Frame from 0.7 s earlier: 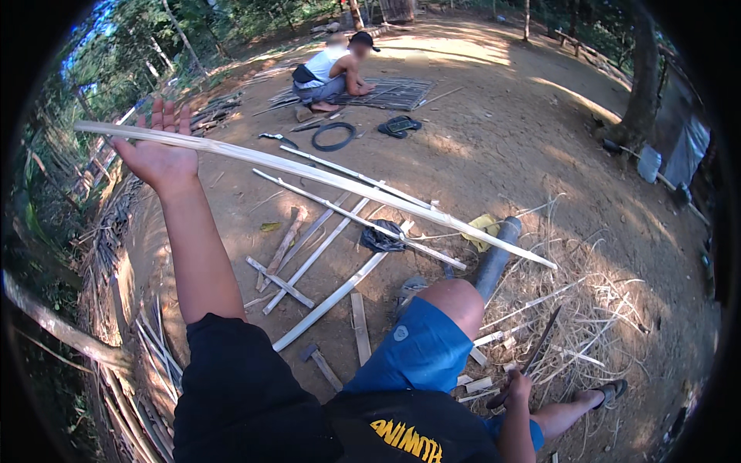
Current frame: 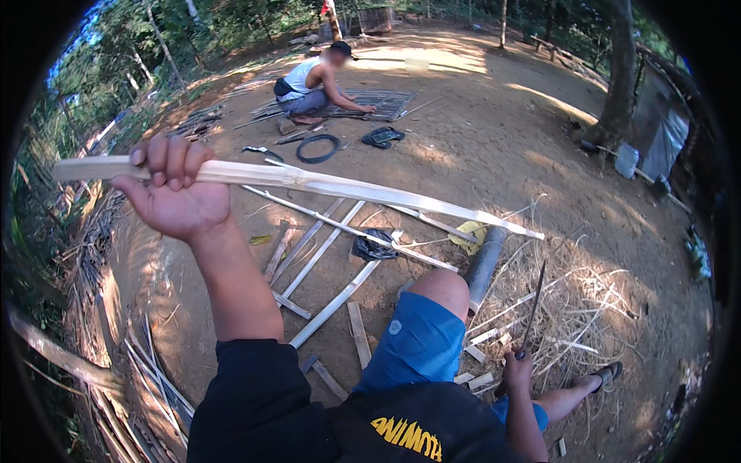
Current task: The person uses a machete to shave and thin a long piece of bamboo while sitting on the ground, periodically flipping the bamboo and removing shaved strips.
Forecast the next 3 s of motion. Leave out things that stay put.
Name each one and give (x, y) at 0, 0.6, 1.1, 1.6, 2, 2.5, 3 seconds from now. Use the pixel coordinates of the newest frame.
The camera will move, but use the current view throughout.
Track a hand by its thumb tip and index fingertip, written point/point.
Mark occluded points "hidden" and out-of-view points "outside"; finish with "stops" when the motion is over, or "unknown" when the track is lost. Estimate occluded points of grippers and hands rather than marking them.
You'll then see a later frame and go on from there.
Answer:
long pale bamboo strip: (304, 181) (400, 274) (451, 310) (474, 306) (471, 287) (464, 276) (445, 259)
dark-bladed machete: (533, 316) (517, 279) (431, 266) (413, 282) (418, 264) (487, 249) (419, 248)
left hand: (101, 187)/(132, 164) (234, 343)/(284, 287) (277, 415)/(330, 374) (280, 433)/(326, 394) (261, 405)/(305, 367) (243, 366)/(297, 340) (235, 325)/(271, 304)
right hand: (502, 354)/(507, 351) (499, 351)/(509, 343) (465, 360)/(476, 345) (464, 360)/(469, 353) (469, 333)/(472, 326) (494, 311)/(498, 304) (470, 306)/(472, 296)

